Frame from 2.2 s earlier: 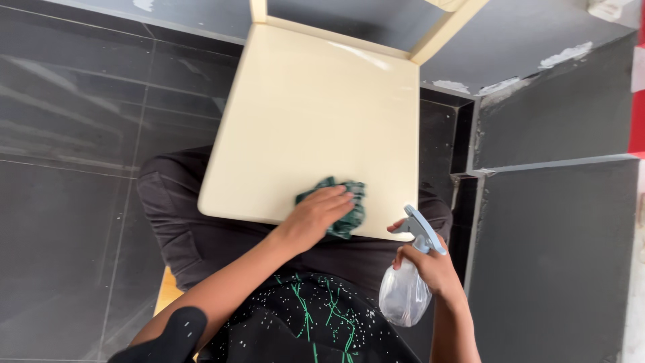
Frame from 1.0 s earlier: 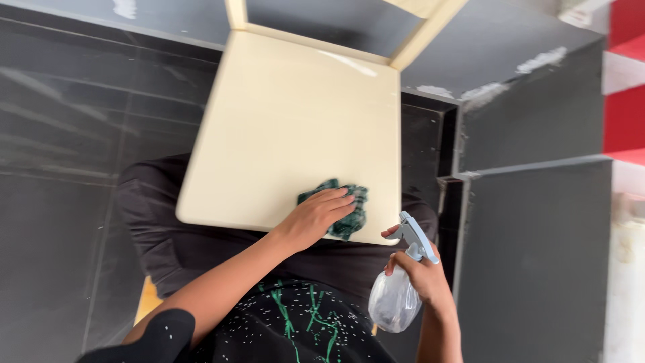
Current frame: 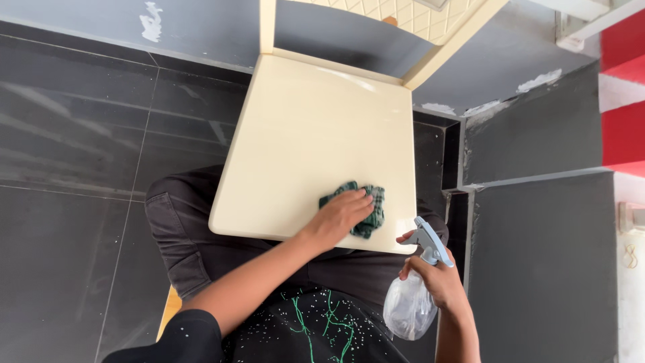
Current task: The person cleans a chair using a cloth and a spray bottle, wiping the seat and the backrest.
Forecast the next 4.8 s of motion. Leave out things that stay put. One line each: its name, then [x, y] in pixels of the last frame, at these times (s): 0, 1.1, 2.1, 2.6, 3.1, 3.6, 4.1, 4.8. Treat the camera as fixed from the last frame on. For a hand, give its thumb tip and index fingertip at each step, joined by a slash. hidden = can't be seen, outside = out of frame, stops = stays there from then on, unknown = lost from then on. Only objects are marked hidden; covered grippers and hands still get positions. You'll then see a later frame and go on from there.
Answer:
green checked cloth: [356, 209] [269, 160] [274, 231] [325, 188] [358, 189] [381, 189] [383, 198] [313, 212]
clear spray bottle with blue trigger: [415, 286] [366, 254] [378, 277] [403, 280] [419, 284] [424, 289] [423, 289] [393, 280]
left hand: [356, 213]/[370, 204] [262, 161]/[281, 153] [271, 239]/[289, 231] [323, 192]/[340, 187] [355, 193]/[373, 187] [382, 194]/[397, 188] [382, 203]/[399, 197] [313, 212]/[328, 207]
right hand: [410, 261]/[404, 238] [349, 237]/[337, 207] [364, 255]/[353, 235] [395, 259]/[387, 232] [414, 266]/[408, 242] [424, 272]/[414, 246] [421, 271]/[413, 245] [386, 259]/[376, 230]

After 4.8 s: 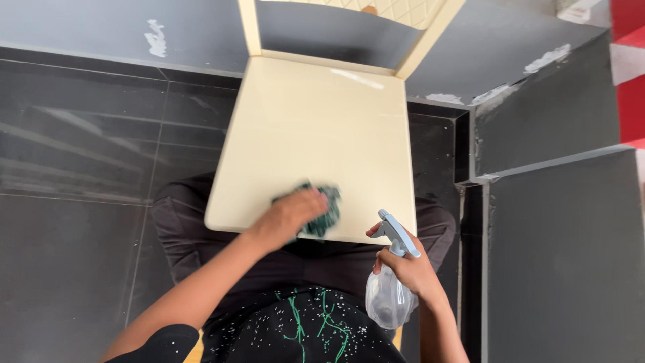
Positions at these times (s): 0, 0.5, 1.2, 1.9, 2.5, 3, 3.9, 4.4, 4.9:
green checked cloth: [310, 210] [276, 195] [264, 208] [250, 190] [247, 205] [280, 166] [283, 179] [278, 164] [275, 144]
clear spray bottle with blue trigger: [391, 277] [366, 266] [363, 249] [359, 236] [358, 226] [352, 231] [364, 224] [368, 226] [364, 219]
left hand: [310, 210]/[325, 205] [274, 198]/[290, 190] [261, 215]/[279, 204] [248, 197]/[266, 186] [244, 212]/[260, 201] [273, 172]/[291, 163] [282, 185]/[295, 179] [278, 169]/[290, 161] [278, 149]/[290, 142]
right hand: [384, 256]/[374, 227] [356, 245]/[345, 217] [354, 230]/[343, 202] [349, 218]/[339, 193] [348, 211]/[337, 186] [335, 215]/[325, 199] [350, 209]/[340, 189] [354, 208]/[346, 190] [348, 199]/[338, 181]

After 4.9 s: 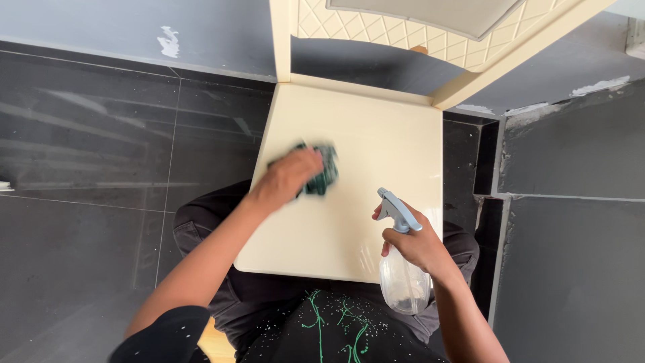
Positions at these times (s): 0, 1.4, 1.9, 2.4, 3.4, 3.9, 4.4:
green checked cloth: [308, 168] [372, 235] [394, 229] [408, 198] [385, 153] [343, 137] [309, 118]
clear spray bottle with blue trigger: [403, 259] [446, 270] [459, 274] [461, 277] [450, 263] [431, 253] [415, 245]
left hand: [311, 173]/[324, 167] [372, 238]/[382, 240] [393, 231]/[409, 231] [408, 199]/[422, 199] [384, 155]/[397, 151] [342, 139]/[356, 134] [308, 120]/[321, 116]
right hand: [388, 237]/[376, 214] [435, 243]/[424, 220] [451, 252]/[444, 227] [454, 254]/[445, 230] [440, 239]/[433, 211] [422, 228]/[413, 204] [401, 221]/[391, 199]

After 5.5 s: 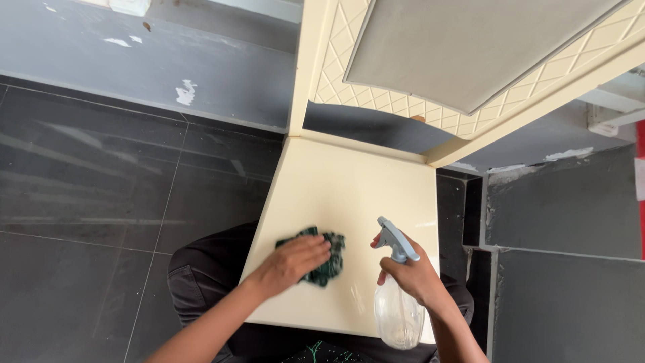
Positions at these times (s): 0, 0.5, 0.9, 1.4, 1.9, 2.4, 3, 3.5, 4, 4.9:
green checked cloth: [313, 255] [348, 226] [325, 167] [336, 182] [322, 173] [312, 164] [318, 168] [310, 162] [321, 166] [322, 269]
clear spray bottle with blue trigger: [399, 292] [421, 315] [423, 314] [427, 310] [430, 313] [432, 307] [425, 300] [427, 283] [417, 269] [417, 254]
left hand: [313, 258]/[327, 253] [347, 227]/[360, 225] [324, 173]/[335, 163] [335, 190]/[349, 182] [318, 179]/[331, 170] [312, 170]/[324, 160] [318, 174]/[330, 164] [309, 168]/[320, 156] [319, 172]/[332, 161] [322, 270]/[337, 267]
right hand: [385, 264]/[376, 240] [412, 289]/[402, 260] [415, 287]/[409, 257] [417, 281]/[410, 260] [422, 284]/[416, 261] [426, 282]/[423, 254] [426, 278]/[426, 247] [433, 268]/[443, 244] [416, 255]/[425, 236] [428, 292]/[429, 285]

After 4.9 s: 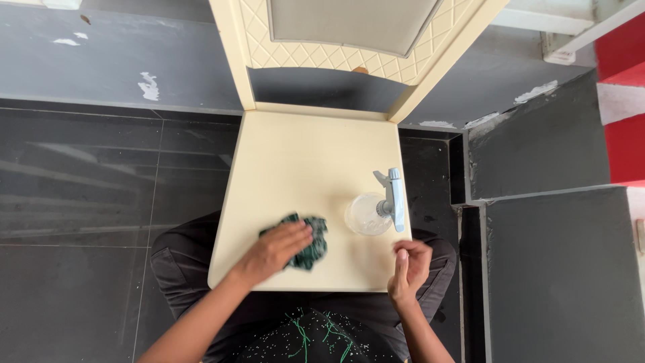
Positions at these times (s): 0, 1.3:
green checked cloth: [297, 241] [323, 255]
left hand: [298, 243]/[311, 238] [295, 228]/[293, 211]
right hand: [403, 250]/[404, 244] [317, 274]/[314, 246]

